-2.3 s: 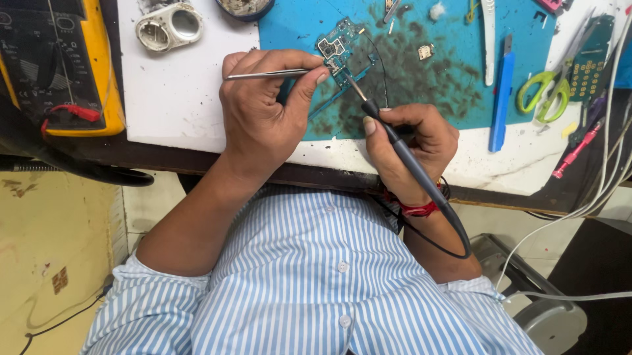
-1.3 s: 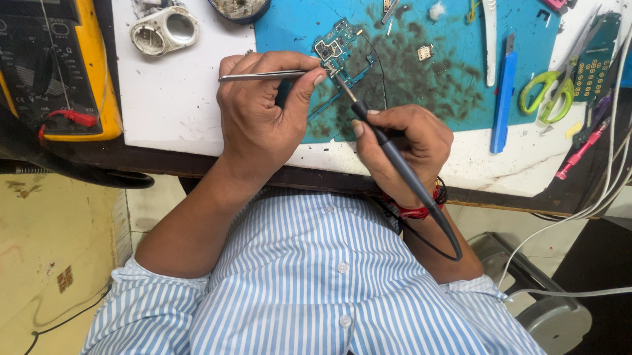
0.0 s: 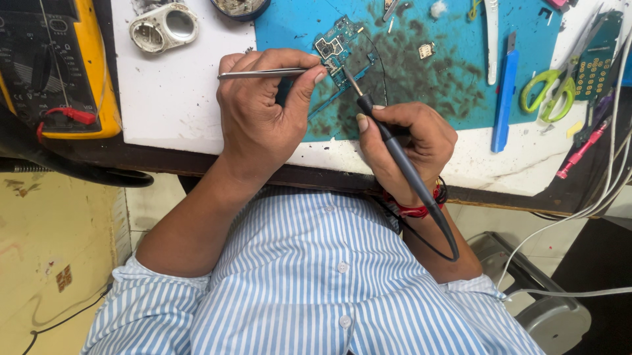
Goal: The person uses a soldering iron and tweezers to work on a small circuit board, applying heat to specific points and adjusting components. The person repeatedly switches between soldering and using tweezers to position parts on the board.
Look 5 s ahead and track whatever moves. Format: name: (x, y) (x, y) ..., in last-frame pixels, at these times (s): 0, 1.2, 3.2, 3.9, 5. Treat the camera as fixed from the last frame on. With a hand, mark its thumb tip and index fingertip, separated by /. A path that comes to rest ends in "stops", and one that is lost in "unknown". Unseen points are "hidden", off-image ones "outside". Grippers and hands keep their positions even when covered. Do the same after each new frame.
metal tweezers: (269, 73) (268, 71) (216, 199) (502, 133) (390, 266)
left hand: (321, 72)/(314, 70) (322, 70)/(314, 71) (264, 199)/(265, 186) (359, 211)/(325, 196) (375, 202)/(384, 136)

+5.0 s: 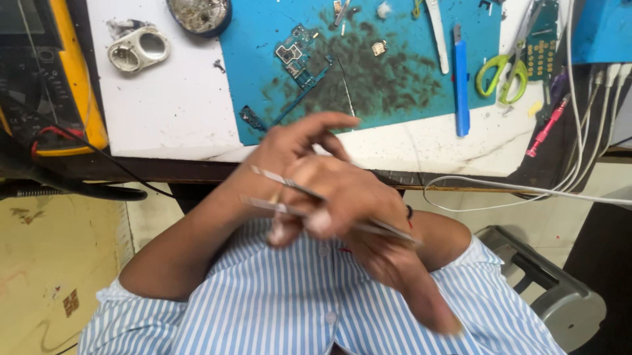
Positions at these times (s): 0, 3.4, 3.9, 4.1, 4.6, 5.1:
metal tweezers: (331, 209) (487, 73) (549, 90) (584, 92) (550, 72) (397, 111)
left hand: (344, 180)/(349, 121) (279, 76)/(251, 60) (291, 124)/(282, 109) (291, 123)/(282, 110) (293, 119)/(283, 110) (296, 124)/(287, 105)
right hand: (466, 327)/(324, 219) (464, 41)/(476, 29) (530, 63)/(547, 46) (562, 56)/(578, 44) (524, 44)/(529, 37) (378, 102)/(386, 95)

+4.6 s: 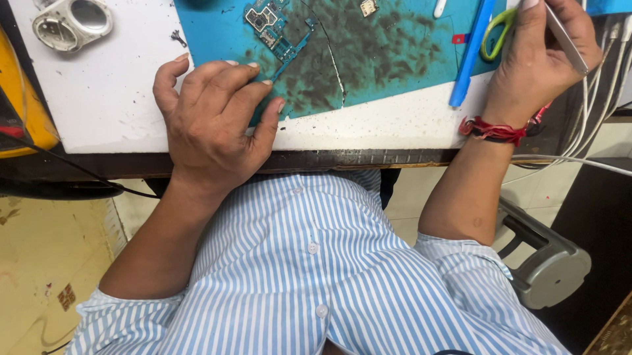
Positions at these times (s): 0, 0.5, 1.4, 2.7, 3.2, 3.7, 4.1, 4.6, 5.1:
metal tweezers: (561, 35) (390, 89) (324, 108) (326, 106) (319, 114) (325, 103) (325, 113) (325, 105) (319, 116)
left hand: (274, 103)/(261, 93) (277, 109)/(265, 87) (282, 110)/(271, 86) stops
right hand: (533, 2)/outside (368, 79)/(377, 71) (299, 91)/(300, 82) (303, 94)/(302, 86) (299, 100)/(295, 90) (303, 95)/(302, 88) (303, 96)/(301, 88) (304, 91)/(304, 84) (302, 104)/(297, 92)

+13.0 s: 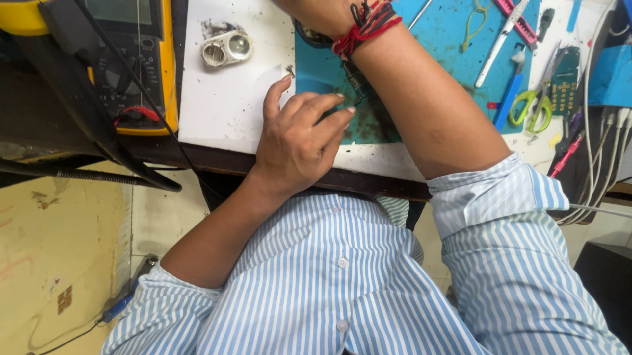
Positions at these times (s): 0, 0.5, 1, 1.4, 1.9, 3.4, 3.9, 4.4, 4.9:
metal tweezers: hidden hidden hidden (457, 97) (426, 133) (445, 119) (445, 116) (450, 133) (423, 131)
left hand: (346, 126)/(349, 114) (357, 134)/(333, 139) (349, 130)/(339, 128) (348, 128)/(335, 130) (347, 132)/(339, 123) (392, 310)/(435, 250) unknown

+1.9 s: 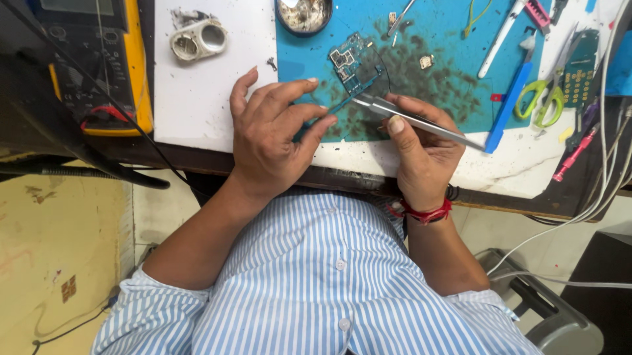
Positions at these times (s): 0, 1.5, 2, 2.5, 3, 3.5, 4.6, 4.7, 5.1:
metal tweezers: (420, 123) (442, 108) (443, 104) (448, 124) (417, 121) (396, 121) stops
left hand: (331, 122)/(321, 112) (349, 353)/(405, 283) unknown
right hand: (395, 122)/(405, 101) (415, 102)/(425, 92) (418, 94)/(428, 86) (419, 104)/(431, 94) (391, 111)/(396, 101) (374, 107)/(379, 96) (373, 109)/(376, 100) stops

